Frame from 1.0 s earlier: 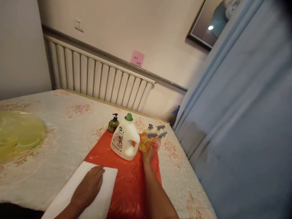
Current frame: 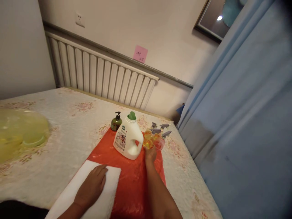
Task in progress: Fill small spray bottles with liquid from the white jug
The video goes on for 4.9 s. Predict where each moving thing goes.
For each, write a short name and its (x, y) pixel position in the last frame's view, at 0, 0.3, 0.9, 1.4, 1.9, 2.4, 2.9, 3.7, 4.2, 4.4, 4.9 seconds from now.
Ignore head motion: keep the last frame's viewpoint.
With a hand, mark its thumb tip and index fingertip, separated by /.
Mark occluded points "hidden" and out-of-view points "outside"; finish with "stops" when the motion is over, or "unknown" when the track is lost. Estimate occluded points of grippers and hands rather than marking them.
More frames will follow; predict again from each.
green pump bottle body: (116, 124) (116, 124) (116, 124) (116, 124) (116, 124) (116, 124) (116, 124) (116, 124) (116, 124) (117, 125) (111, 121)
black pump head with tube: (118, 115) (118, 115) (118, 115) (118, 115) (118, 115) (118, 115) (118, 115) (118, 115) (117, 117) (118, 116) (106, 110)
left hand: (105, 175)/(108, 170) (105, 175)/(109, 170) (104, 176)/(109, 173) (105, 175)/(109, 172) (107, 175)/(110, 170) (105, 175)/(109, 172) (102, 173)/(107, 168) (107, 141)/(107, 139) (120, 120)/(117, 116) (120, 119)/(119, 116) (110, 113)/(108, 113)
right hand: (148, 145)/(151, 144) (151, 151)/(153, 148) (152, 184)/(150, 179) (149, 198)/(148, 188) (146, 204)/(144, 193) (134, 209)/(132, 199) (110, 188)/(108, 179) (107, 175)/(102, 173) stops

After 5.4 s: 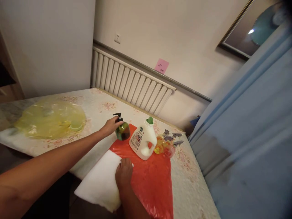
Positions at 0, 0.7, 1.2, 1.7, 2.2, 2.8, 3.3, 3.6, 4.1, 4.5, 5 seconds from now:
green pump bottle body: (122, 131) (137, 164) (142, 182) (143, 178) (140, 179) stops
black pump head with tube: (119, 117) (137, 149) (148, 171) (149, 172) stops
left hand: (122, 122)/(120, 122) (139, 155)/(140, 150) (147, 177)/(149, 170) (145, 183)/(147, 172) (140, 192)/(144, 169) (140, 192)/(141, 168) stops
right hand: (123, 166)/(120, 163) (131, 184)/(128, 176) (153, 183)/(153, 178) (146, 175)/(150, 169) (146, 173)/(149, 169) (147, 174)/(148, 170) (145, 174)/(149, 168) (145, 172)/(148, 168) (147, 175)/(149, 167) (145, 174)/(149, 168) (147, 175)/(148, 169)

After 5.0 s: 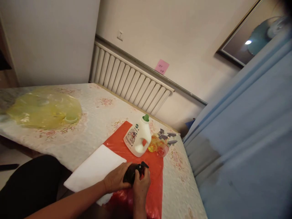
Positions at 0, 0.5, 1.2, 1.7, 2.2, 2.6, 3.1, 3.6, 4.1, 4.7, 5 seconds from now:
black pump head with tube: (143, 167) (143, 167) (142, 166) (148, 166) (158, 169) (160, 171) (163, 172) (170, 175) (157, 171) (150, 167) (150, 168)
right hand: (139, 170)/(141, 165) (138, 168)/(141, 166) (139, 169)/(142, 164) (145, 168)/(148, 165) (152, 171)/(156, 169) (155, 172)/(159, 170) (159, 173)/(163, 173) (168, 174)/(170, 175) (155, 168)/(158, 171) (150, 166)/(152, 171) (147, 171)/(149, 169)

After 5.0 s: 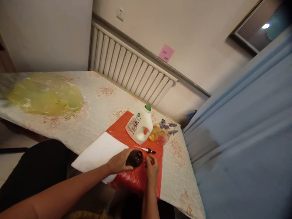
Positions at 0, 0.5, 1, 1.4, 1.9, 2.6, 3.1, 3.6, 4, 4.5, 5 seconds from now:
green pump bottle body: (135, 159) (135, 158) (134, 157) (131, 155) (129, 155) (130, 152) (139, 146) (135, 147) (133, 146) stops
left hand: (132, 169)/(136, 149) (131, 169)/(136, 149) (131, 162)/(133, 146) (124, 155)/(130, 150) (122, 156)/(129, 151) (122, 157)/(129, 149) stops
right hand: (147, 156)/(149, 155) (138, 157)/(140, 152) (138, 157)/(140, 152) (138, 156)/(140, 152) (137, 156)/(138, 151) (137, 152)/(140, 149) (146, 147)/(149, 145) (142, 148)/(144, 145) (139, 147)/(142, 144) (139, 147)/(141, 144) (149, 140)/(153, 139)

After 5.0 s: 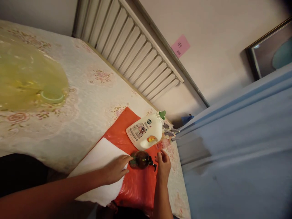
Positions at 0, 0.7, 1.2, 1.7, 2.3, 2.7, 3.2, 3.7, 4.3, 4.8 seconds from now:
white jug with green spout: (146, 131) (146, 128) (167, 122) (189, 154) (188, 209) (182, 209) (183, 211) (186, 212) (188, 212) (190, 212)
right hand: (159, 152)/(160, 149) (154, 134)/(155, 132) (172, 130)/(176, 129) (200, 160)/(204, 160) (196, 198)/(193, 183) (193, 199)/(186, 183) (189, 192)/(183, 179) (189, 191)/(184, 178) (189, 188)/(184, 176) (189, 186)/(184, 175)

